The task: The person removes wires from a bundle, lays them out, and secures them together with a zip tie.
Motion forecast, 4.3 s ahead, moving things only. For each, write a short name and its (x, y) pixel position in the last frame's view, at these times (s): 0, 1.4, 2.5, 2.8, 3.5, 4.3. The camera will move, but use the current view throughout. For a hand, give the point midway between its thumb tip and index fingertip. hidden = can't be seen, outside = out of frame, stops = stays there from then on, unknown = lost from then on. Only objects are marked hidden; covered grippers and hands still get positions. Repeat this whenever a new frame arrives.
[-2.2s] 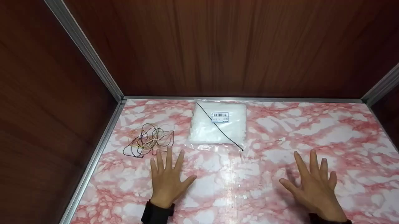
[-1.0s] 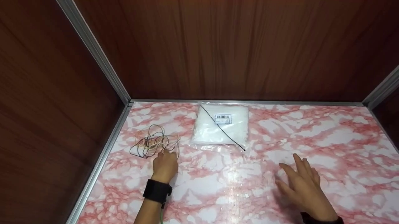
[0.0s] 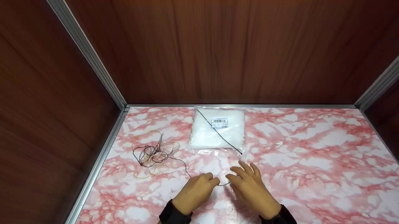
black wire: (186, 169) (204, 170) (230, 171) (234, 175) (236, 179) (241, 172)
left hand: (216, 181) (178, 170) (165, 167) (166, 172) (170, 178) (163, 169)
right hand: (232, 178) (278, 173) (305, 178) (311, 179) (310, 184) (308, 185)

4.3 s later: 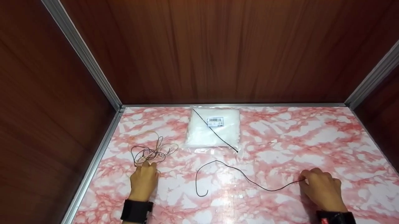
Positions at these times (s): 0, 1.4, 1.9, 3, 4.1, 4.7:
yellow wire: (150, 158) (156, 167) (157, 180) (176, 186) (215, 170) (223, 170)
left hand: (160, 168) (142, 153) (196, 164) (215, 171) (190, 169) (176, 171)
right hand: (302, 181) (285, 173) (259, 174) (231, 181) (281, 169) (293, 168)

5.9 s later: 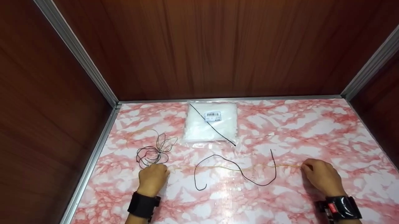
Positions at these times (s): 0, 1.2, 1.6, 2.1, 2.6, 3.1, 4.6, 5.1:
yellow-green wire: (169, 141) (174, 140) (177, 139) (175, 141) (174, 142) (181, 143) (216, 151) (226, 163)
left hand: (170, 172) (175, 146) (174, 143) (185, 149) (187, 149) (176, 147) (169, 155) (168, 164)
right hand: (304, 164) (286, 161) (250, 159) (206, 148) (200, 146) (208, 141) (283, 150) (293, 160)

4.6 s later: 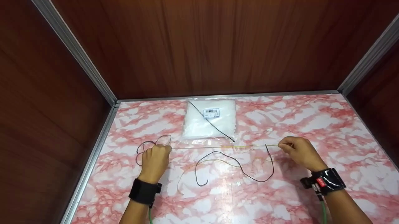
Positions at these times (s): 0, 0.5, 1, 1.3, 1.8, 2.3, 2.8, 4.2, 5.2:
yellow-green wire: (215, 147) (226, 158) (226, 158) (227, 160) (230, 166) (231, 171) (233, 170) (229, 167) (229, 167)
black wire: (145, 146) (145, 146) (145, 146) (145, 146) (145, 146) (145, 146) (146, 147) (192, 142) (194, 135)
left hand: (169, 152) (169, 161) (156, 160) (155, 163) (160, 169) (163, 170) (166, 157) (193, 143) (179, 141)
right hand: (281, 144) (291, 155) (298, 155) (303, 156) (306, 158) (303, 157) (302, 157) (201, 144) (233, 131)

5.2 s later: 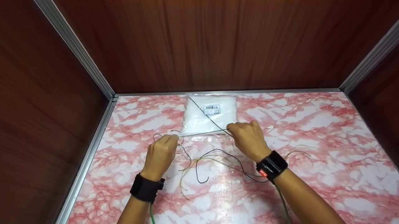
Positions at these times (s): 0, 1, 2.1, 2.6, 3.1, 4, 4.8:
black wire: (196, 134) (201, 143) (198, 137) (206, 136) (224, 137) (241, 159) (238, 160)
purple wire: (160, 136) (167, 139) (186, 139) (184, 145) (186, 144) (185, 148) (185, 148)
left hand: (179, 138) (200, 144) (177, 139) (176, 140) (175, 141) (177, 162) (181, 162)
right hand: (234, 129) (215, 141) (232, 132) (248, 127) (279, 130) (303, 155) (299, 154)

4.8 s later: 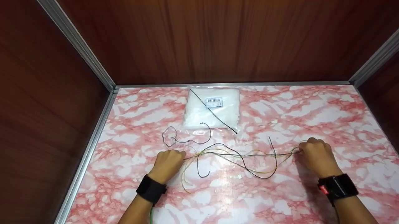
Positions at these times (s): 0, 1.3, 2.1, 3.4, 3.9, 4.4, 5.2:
black wire: (240, 156) (242, 162) stops
purple wire: (185, 142) (190, 139) (198, 133) (210, 132) (216, 132) (226, 130) (240, 147)
left hand: (182, 156) (188, 133) (189, 133) (172, 132) (166, 133) (156, 133) (176, 144)
right hand: (303, 150) (298, 145) (256, 138) (256, 132) (272, 132) (297, 130) (309, 148)

